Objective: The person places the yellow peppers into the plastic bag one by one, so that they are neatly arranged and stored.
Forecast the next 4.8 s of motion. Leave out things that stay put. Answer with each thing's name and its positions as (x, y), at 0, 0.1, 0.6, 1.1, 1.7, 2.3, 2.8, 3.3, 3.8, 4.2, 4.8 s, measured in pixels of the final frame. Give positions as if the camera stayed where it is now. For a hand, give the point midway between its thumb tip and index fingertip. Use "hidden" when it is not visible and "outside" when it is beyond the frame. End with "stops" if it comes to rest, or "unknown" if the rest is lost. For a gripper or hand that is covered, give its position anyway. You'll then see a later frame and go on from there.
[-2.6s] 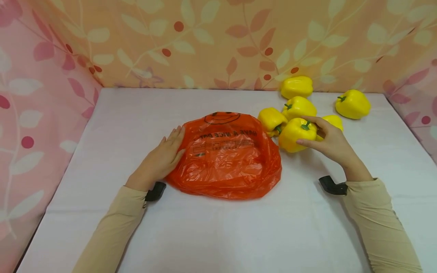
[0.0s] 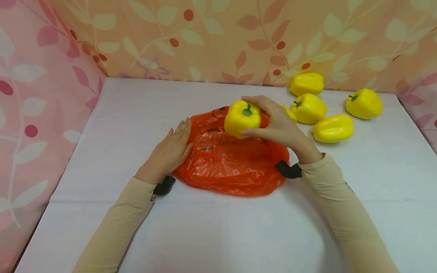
yellow bell pepper: (242, 119) (239, 119) (219, 122) (209, 128) (206, 129) stops
right hand: (241, 115) (237, 115) (215, 118) (205, 124) (202, 127) (207, 126) (220, 119) (241, 112) (272, 110) (293, 114) (332, 105)

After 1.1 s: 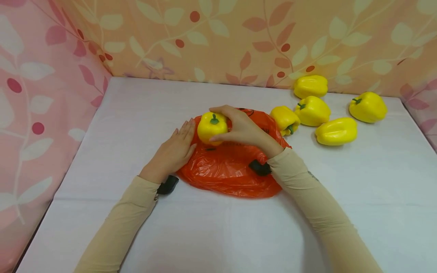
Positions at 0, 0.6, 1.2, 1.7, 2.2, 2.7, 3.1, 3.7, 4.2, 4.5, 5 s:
right hand: (209, 124) (206, 127) (212, 127) (224, 120) (246, 113) (277, 112) (298, 116) (336, 108) (353, 110) (355, 114) (351, 121)

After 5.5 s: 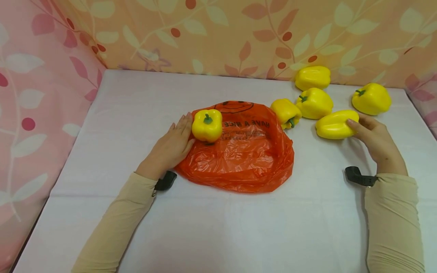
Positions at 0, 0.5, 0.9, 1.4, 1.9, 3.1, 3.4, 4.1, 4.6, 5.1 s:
yellow bell pepper: (337, 124) (335, 124) (333, 123) (330, 123) (327, 123) (331, 114) (330, 113) (321, 113) (317, 113) (313, 114)
right hand: (351, 117) (345, 116) (339, 115) (337, 114) (332, 118) (338, 110) (336, 109) (326, 111) (322, 111) (318, 113)

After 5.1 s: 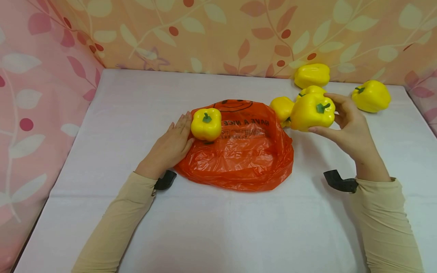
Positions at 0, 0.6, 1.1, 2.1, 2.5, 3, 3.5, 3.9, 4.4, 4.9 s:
yellow bell pepper: (313, 112) (304, 114) (285, 116) (245, 120) (239, 123) stops
right hand: (318, 111) (309, 113) (288, 114) (246, 118) (239, 120) (238, 122) (241, 122) (246, 120) (268, 111) (294, 101)

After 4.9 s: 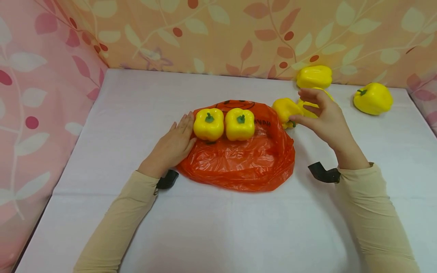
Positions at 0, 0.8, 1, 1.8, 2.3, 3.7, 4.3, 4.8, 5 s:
yellow bell pepper: (315, 102) (315, 102) (315, 102) (316, 102) (322, 102) (330, 102) (329, 97) (323, 97) (319, 98)
right hand: (296, 102) (320, 91) (321, 90) (317, 91) (325, 94) (337, 92) (336, 89) (332, 90) (328, 92)

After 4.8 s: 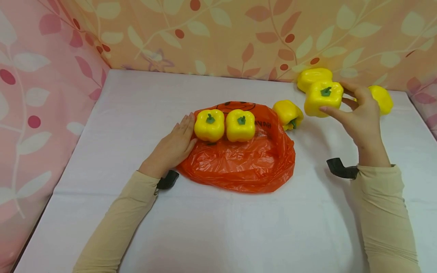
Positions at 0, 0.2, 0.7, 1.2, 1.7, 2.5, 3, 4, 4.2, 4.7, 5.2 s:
yellow bell pepper: (324, 99) (319, 100) (302, 105) (290, 111) (274, 119) (270, 124) (267, 126) stops
right hand: (332, 92) (328, 94) (311, 101) (298, 107) (282, 115) (277, 122) (273, 123) (283, 118) (288, 115) (295, 111) (298, 112)

